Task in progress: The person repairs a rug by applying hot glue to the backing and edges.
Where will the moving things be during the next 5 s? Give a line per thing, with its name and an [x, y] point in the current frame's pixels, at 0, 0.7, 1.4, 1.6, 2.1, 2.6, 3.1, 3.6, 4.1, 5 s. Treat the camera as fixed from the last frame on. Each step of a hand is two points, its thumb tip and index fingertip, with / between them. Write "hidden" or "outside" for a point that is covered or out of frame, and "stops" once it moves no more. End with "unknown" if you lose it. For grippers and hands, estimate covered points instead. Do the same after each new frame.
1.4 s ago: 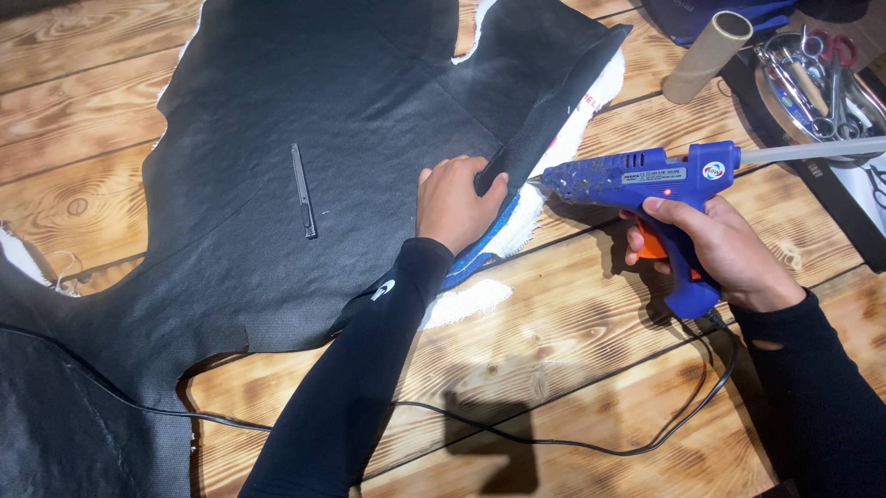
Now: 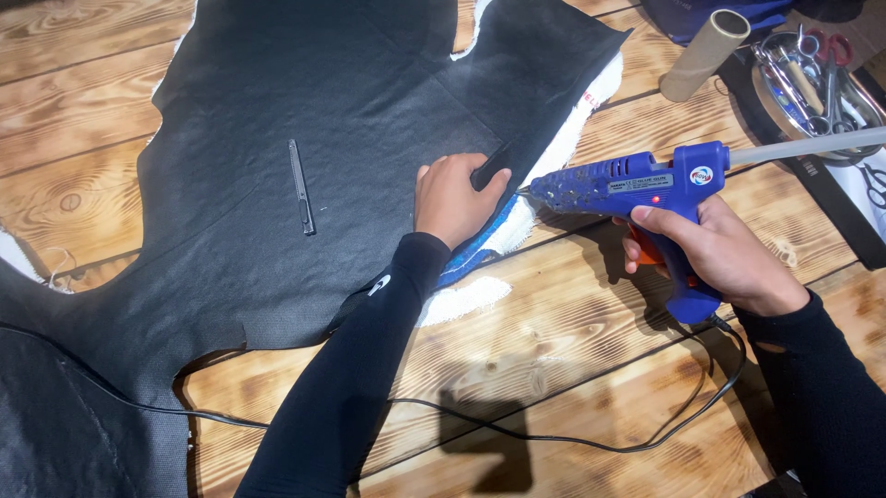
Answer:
blue hot glue gun: [651, 191] [649, 194] [642, 195] [645, 196] [643, 196] [645, 199] [649, 199] [652, 195] [657, 194] [683, 206]
left hand: [506, 174]/[488, 173] [508, 176]/[489, 177] [508, 175]/[494, 183] [508, 175]/[493, 182] [510, 174]/[491, 178] [510, 174]/[494, 182] [510, 173]/[488, 180] [510, 173]/[494, 183] [511, 172]/[494, 179] [503, 176]/[493, 217]
right hand: [639, 212]/[626, 228] [638, 217]/[631, 234] [630, 219]/[632, 248] [631, 221]/[631, 245] [630, 223]/[629, 241] [627, 228]/[630, 245] [632, 229]/[638, 249] [638, 220]/[640, 246] [646, 216]/[637, 238] [702, 219]/[646, 225]

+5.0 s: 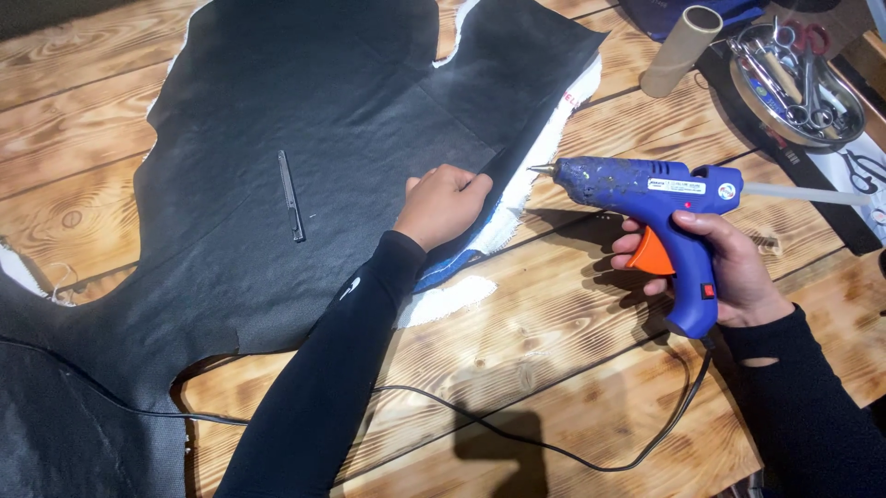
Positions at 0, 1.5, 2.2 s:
blue hot glue gun: [664, 201] [674, 216] [669, 218]
left hand: [487, 179]/[481, 220] [502, 223]/[495, 180] [503, 222]/[488, 175]
right hand: [683, 212]/[631, 221] [697, 233]/[645, 242] [691, 234]/[641, 244]

